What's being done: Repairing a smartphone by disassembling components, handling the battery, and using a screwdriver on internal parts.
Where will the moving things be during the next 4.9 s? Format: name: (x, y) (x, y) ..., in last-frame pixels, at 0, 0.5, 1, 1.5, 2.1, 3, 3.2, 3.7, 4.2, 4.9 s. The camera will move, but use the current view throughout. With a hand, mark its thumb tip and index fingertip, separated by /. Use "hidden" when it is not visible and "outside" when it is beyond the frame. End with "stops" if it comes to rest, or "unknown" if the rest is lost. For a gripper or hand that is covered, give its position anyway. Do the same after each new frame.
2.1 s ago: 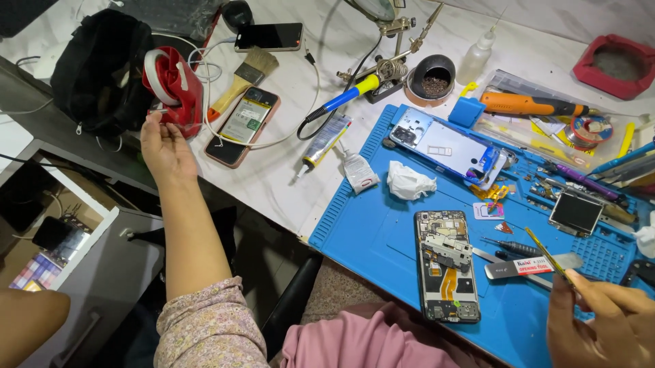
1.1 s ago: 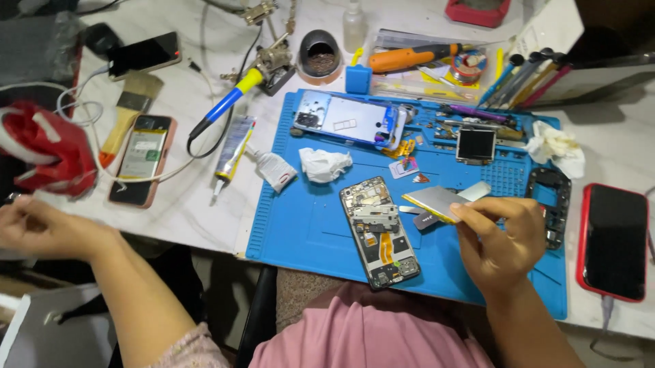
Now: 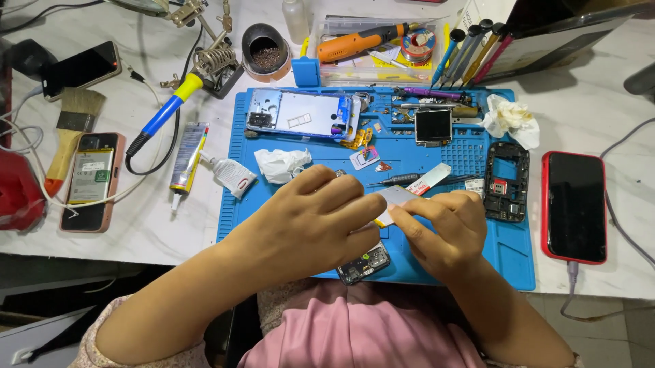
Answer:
silver phone battery with yellow edges: (397, 203) (395, 207) (389, 208) (390, 209) (377, 218) (381, 222) (381, 221) (379, 227) (381, 233) (377, 239)
left hand: (362, 224)/(359, 226) (358, 219)/(355, 221) (369, 222)/(375, 211) (354, 226)/(359, 228) (366, 230)/(358, 222) (360, 241)/(372, 205) (365, 242)/(377, 199) (368, 235)/(362, 220) (374, 242)/(362, 228) (373, 221)/(373, 212)
right hand: (400, 213)/(389, 207) (393, 218)/(384, 217) (392, 219)/(386, 216) (397, 219)/(389, 216) (393, 219)/(389, 215) (378, 225)/(372, 225) (385, 224)/(374, 222) (389, 224)/(393, 223) (396, 230)/(396, 230) (384, 234)/(385, 210)

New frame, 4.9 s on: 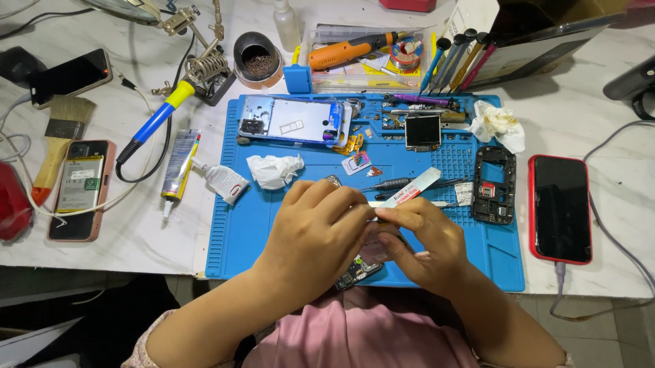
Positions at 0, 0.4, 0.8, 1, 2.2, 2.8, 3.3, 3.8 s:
silver phone battery with yellow edges: (375, 240) (372, 245) (372, 247) (375, 240) (376, 225) (373, 220) (375, 218) (379, 237)
left hand: (371, 222)/(370, 213) (367, 224)/(367, 222) (369, 227)/(368, 224) (382, 239)/(370, 239) (364, 218)/(357, 218) (367, 214)/(358, 208) (368, 217)/(380, 161) (378, 223)/(385, 194)
right hand: (381, 235)/(382, 212) (376, 239)/(379, 218) (377, 239)/(378, 219) (376, 235)/(380, 214) (380, 225)/(387, 220) (377, 226)/(386, 230) (379, 222)/(395, 227) (392, 237)/(425, 202)

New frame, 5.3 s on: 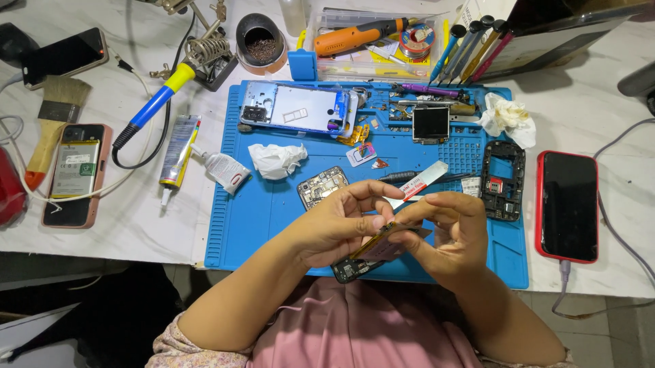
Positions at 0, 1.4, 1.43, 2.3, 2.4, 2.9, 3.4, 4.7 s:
silver phone battery with yellow edges: (383, 242) (382, 219) (383, 220) (405, 250) (401, 251) (391, 255) stops
metal motherboard cover plate: hidden (323, 208) (323, 208) (292, 187) (294, 185) (305, 204) (299, 191) (303, 194)
left hand: (380, 221)/(394, 192) (320, 223)/(319, 192) (319, 222)/(319, 192) (281, 190)/(275, 173) (284, 191)/(273, 183) (296, 216)/(290, 235) (265, 198)/(279, 197) (285, 200)/(292, 203)
right hand: (396, 238)/(430, 196) (387, 194)/(387, 179) (385, 195)/(387, 181) (402, 227)/(403, 208) (397, 224)/(399, 202) (333, 211)/(325, 186) (324, 193)/(317, 176) (316, 194)/(302, 179)

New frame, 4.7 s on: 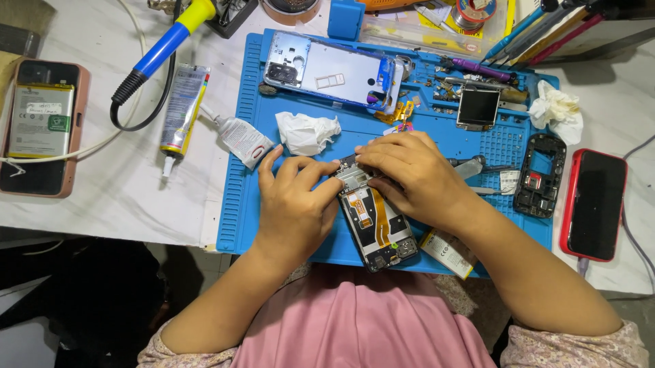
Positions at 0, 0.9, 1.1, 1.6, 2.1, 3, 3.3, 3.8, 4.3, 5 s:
left hand: (332, 181)/(341, 185) (348, 186)/(337, 163) (343, 179)/(333, 155) (328, 179)/(337, 177) (333, 177)/(342, 177) (316, 180)/(333, 168) (319, 179)/(335, 177) (319, 180)/(336, 176) (325, 173)/(333, 178) (327, 176)/(333, 177)
right hand: (367, 177)/(355, 158) (380, 177)/(376, 156) (380, 178)/(377, 154) (394, 166)/(390, 156) (385, 170)/(384, 161) (371, 181)/(371, 145) (371, 183)/(370, 152) (369, 184)/(360, 181) (370, 183)/(356, 178) (361, 184)/(345, 179)

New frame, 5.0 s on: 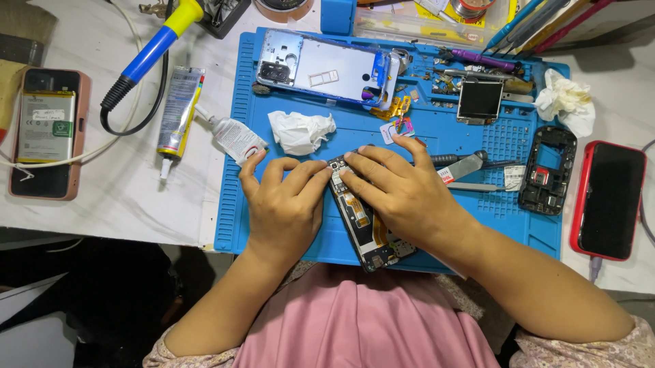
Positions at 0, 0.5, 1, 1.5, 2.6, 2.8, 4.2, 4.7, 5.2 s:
metal motherboard cover plate: (341, 177) (341, 177) (357, 171) (367, 165) (361, 168) stops
left hand: (322, 170)/(329, 171) (327, 170)/(333, 173) (335, 178)/(348, 181) (355, 188)/(361, 170) (353, 166)/(359, 163) (348, 168)/(361, 162) (368, 138)/(375, 134) (306, 37)/(307, 38) (312, 42)/(311, 44)
right hand: (357, 178)/(341, 173) (363, 182)/(343, 172) (379, 177)/(369, 173) (384, 192)/(375, 179) (459, 142)/(437, 121) (516, 117)/(499, 105) outside unknown

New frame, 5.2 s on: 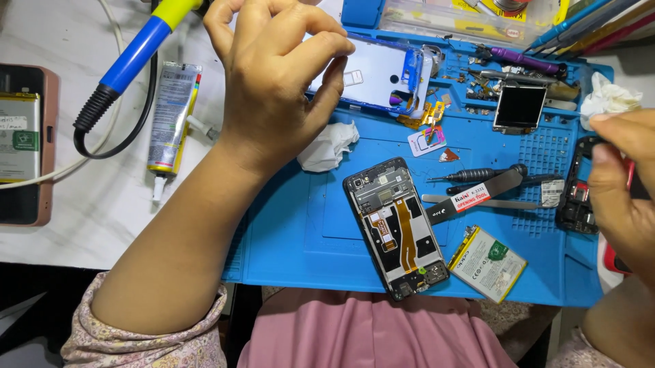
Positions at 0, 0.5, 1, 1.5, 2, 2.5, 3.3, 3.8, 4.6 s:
flat metal opening tool with red and white label: (472, 197) (472, 197) (472, 197) (480, 209) (533, 143) (541, 144) stops
dark grey precision screwdriver: (477, 175) (477, 175) (477, 175) (477, 175) (477, 175) (486, 175) (544, 163) (569, 328) (521, 316)
left hand: (346, 49)/(350, 54) (341, 58)/(346, 60) (351, 71)/(361, 69) (349, 67)/(358, 66) (336, 98)/(349, 88) (353, 86)/(371, 87) (390, 115)/(410, 117) (463, 216)/(466, 215) (456, 282)/(458, 280)
right hand: (606, 153)/(606, 122) (590, 117)/(576, 102) (521, 142)/(511, 122) (491, 212)/(499, 197) (552, 160)/(559, 135) (527, 179)/(522, 164) (536, 157)/(587, 137) (521, 320)/(595, 305) (495, 312)/(601, 329)

